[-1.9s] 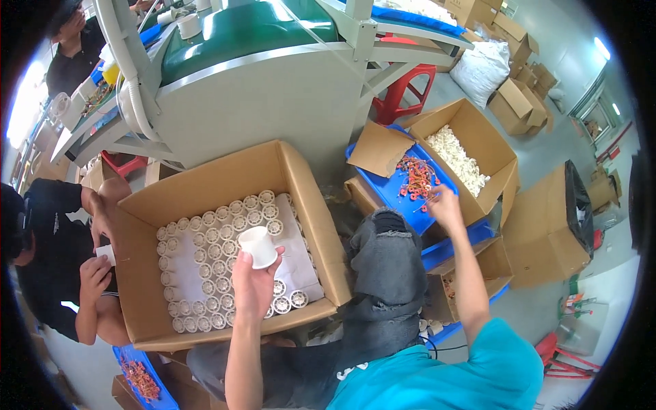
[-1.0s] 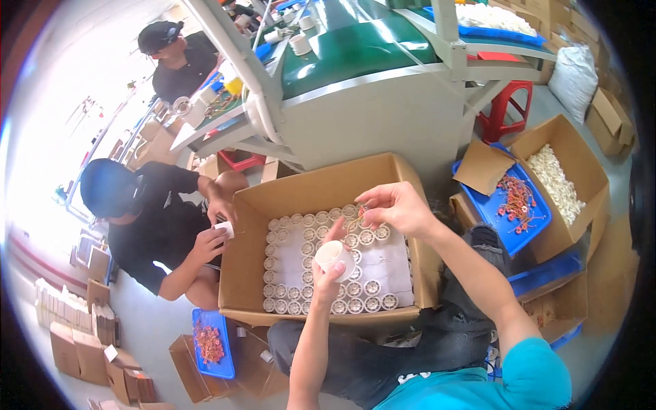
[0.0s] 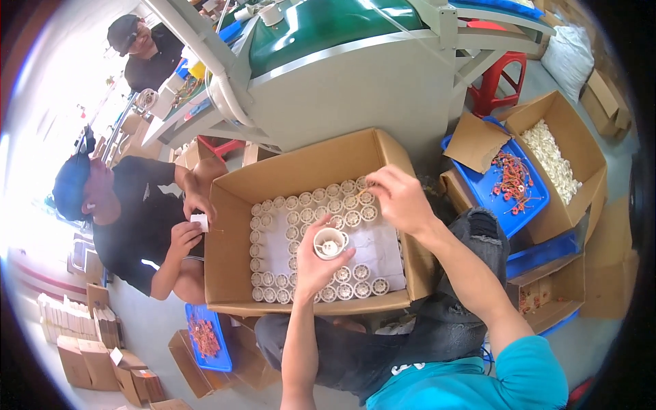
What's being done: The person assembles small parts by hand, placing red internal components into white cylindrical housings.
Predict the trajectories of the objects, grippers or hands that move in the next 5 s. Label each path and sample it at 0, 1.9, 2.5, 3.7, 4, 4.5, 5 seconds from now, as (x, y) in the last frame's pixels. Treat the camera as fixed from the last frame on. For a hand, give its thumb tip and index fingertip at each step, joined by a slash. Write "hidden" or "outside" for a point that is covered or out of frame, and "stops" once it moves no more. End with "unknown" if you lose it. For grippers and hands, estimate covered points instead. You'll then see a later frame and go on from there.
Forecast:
white cylindrical housing: (330, 244) (346, 242) (350, 248) (290, 94) (260, 18) (270, 21) (270, 21)
red component with wire: (364, 189) (345, 237) (348, 245) (287, 94) hidden hidden hidden
left hand: (354, 249)/(337, 232) (356, 245)/(340, 226) (358, 247)/(347, 229) (315, 102)/(271, 78) (281, 19)/(251, 13) (363, 18)/outside (533, 360)/(567, 231)
right hand: (376, 190)/(373, 182) (351, 246)/(345, 238) (351, 251)/(345, 245) (360, 206)/(358, 183) (355, 216)/(350, 195) (355, 223)/(349, 202) (360, 225)/(353, 202)

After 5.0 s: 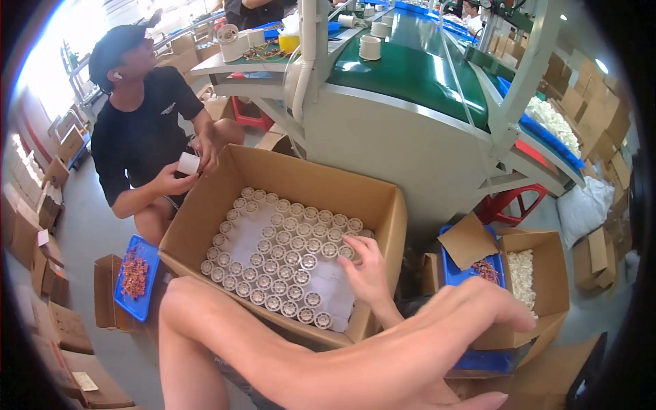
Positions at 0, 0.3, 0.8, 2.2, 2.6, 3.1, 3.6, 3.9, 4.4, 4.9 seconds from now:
white cylindrical housing: hidden hidden hidden (325, 249) (316, 258) (316, 231) (321, 247) (320, 254) (315, 259) (314, 258)
red component with wire: hidden hidden hidden hidden hidden hidden (474, 297) (499, 289) (377, 239) (348, 238)
left hand: (488, 406)/(538, 321) outside/(477, 364) (462, 255)/(471, 223) (329, 245)/(334, 235) (318, 259)/(325, 246) (301, 225)/(316, 223) (323, 250)/(329, 242) (335, 261)/(333, 250) (324, 267)/(333, 249) (325, 271)/(326, 260)
right hand: (339, 260)/(344, 237) (332, 257)/(334, 237) (349, 253)/(356, 235) (314, 318)/(319, 310) (317, 305)/(316, 300) (459, 262)/(460, 255) (471, 299)/(475, 297) (498, 294)/(500, 293) (390, 247)/(388, 238) (356, 245)/(357, 233)

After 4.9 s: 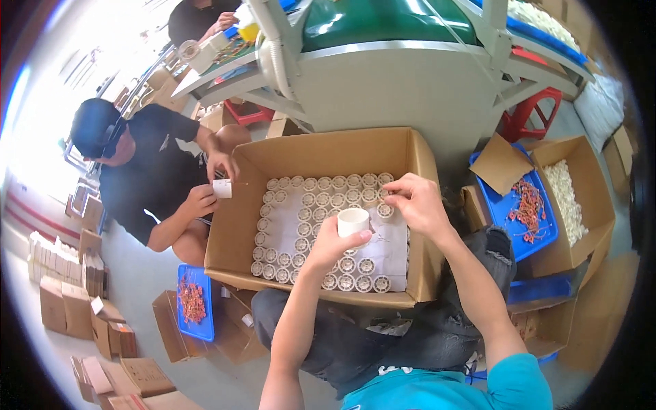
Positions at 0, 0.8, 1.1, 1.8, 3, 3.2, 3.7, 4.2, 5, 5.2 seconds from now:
white cylindrical housing: (354, 225) (351, 223) (346, 222) (355, 227) (363, 234) (363, 234) (363, 219) (314, 7) (328, 4) (332, 3)
red component with wire: (381, 195) (395, 180) (382, 197) (360, 223) (363, 232) (363, 232) hidden hidden hidden hidden
left hand: (368, 235)/(366, 224) (370, 232)/(352, 209) (370, 229)/(351, 207) (369, 234)/(357, 208) (375, 240)/(369, 216) (375, 240)/(370, 217) (365, 225)/(366, 201) (333, 8)/outside (369, 204)/(367, 186) (350, 241)/(348, 224)
right hand: (392, 200)/(389, 187) (407, 184)/(407, 173) (395, 204)/(393, 195) (373, 228)/(367, 218) (366, 239)/(360, 231) (367, 240)/(362, 231) (366, 224)/(363, 214) (363, 233)/(359, 208) (415, 180)/(415, 153) (403, 179)/(405, 155)

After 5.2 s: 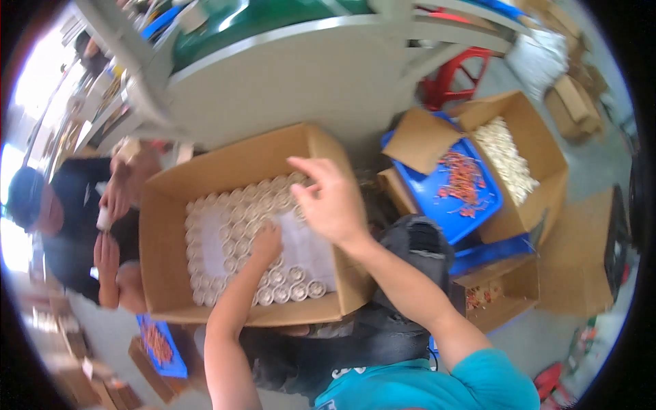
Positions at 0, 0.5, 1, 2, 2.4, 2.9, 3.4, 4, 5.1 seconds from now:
white cylindrical housing: (270, 222) (290, 225) (267, 240) (264, 250) (270, 260) (278, 250) (249, 238) (248, 242) (269, 248)
red component with wire: hidden hidden (469, 205) (471, 175) (275, 214) (282, 200) (296, 194) (260, 233) (268, 245)
left hand: (281, 245)/(276, 228) (287, 232)/(281, 216) (265, 239)/(274, 226) (281, 253)/(280, 229) (296, 268)/(277, 240) (291, 259)/(279, 236) (275, 239)/(250, 226) (269, 235)/(242, 223) (285, 244)/(265, 229)
right hand: (298, 188)/(295, 160) (448, 149)/(450, 138) (471, 210)/(473, 204) (480, 187)/(474, 173) (296, 219)/(282, 209) (287, 209)/(281, 200) (300, 200)/(294, 190) (276, 239)/(268, 231) (276, 253)/(269, 244)

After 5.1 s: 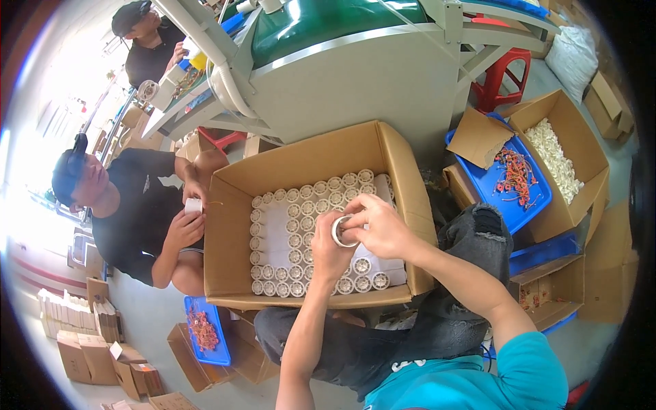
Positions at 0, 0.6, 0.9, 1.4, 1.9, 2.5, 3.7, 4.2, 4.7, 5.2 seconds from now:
white cylindrical housing: (344, 232) (342, 231) (327, 204) (250, 10) (258, 11) (268, 12) stops
white cylindrical housing: hidden hidden hidden hidden hidden hidden (369, 206) (369, 205) (364, 210) (321, 204)
red component with wire: (343, 229) (341, 229) (327, 205) hidden hidden hidden hidden hidden hidden hidden
red component with wire: hidden hidden hidden hidden hidden hidden (511, 181) (537, 145) (504, 135) (346, 181)
left hand: (357, 230)/(342, 214) (356, 231)/(340, 215) (344, 206)/(319, 186) (271, 13)/(242, 7) (311, 58)/(291, 42) (340, 223)/(345, 210) (351, 210)/(370, 197) (376, 205)/(377, 197) (384, 210)/(368, 200) (328, 201)/(330, 191)
right hand: (351, 237)/(345, 228) (347, 234)/(341, 229) (356, 208)/(350, 194) (352, 209)/(346, 196) (393, 166)/(394, 137) (365, 182)/(363, 155) (506, 182)/(506, 176) (539, 147)/(538, 141) (511, 135)/(509, 125) (353, 183)/(344, 174)

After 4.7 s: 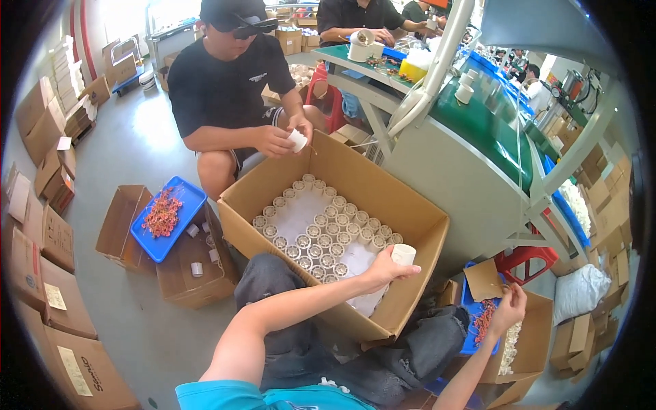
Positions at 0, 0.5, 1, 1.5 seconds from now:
white cylindrical housing: (403, 257) (385, 228) (394, 244) (388, 231)
red component with wire: (506, 287) (413, 231) (414, 245) (417, 243)
left hand: (418, 267)/(408, 254) (395, 232)/(395, 227) (403, 248)/(402, 245) (399, 235)/(396, 229)
right hand: (510, 291)/(514, 284) (416, 236)/(415, 226) (419, 246)/(421, 238) (421, 247)/(422, 238)

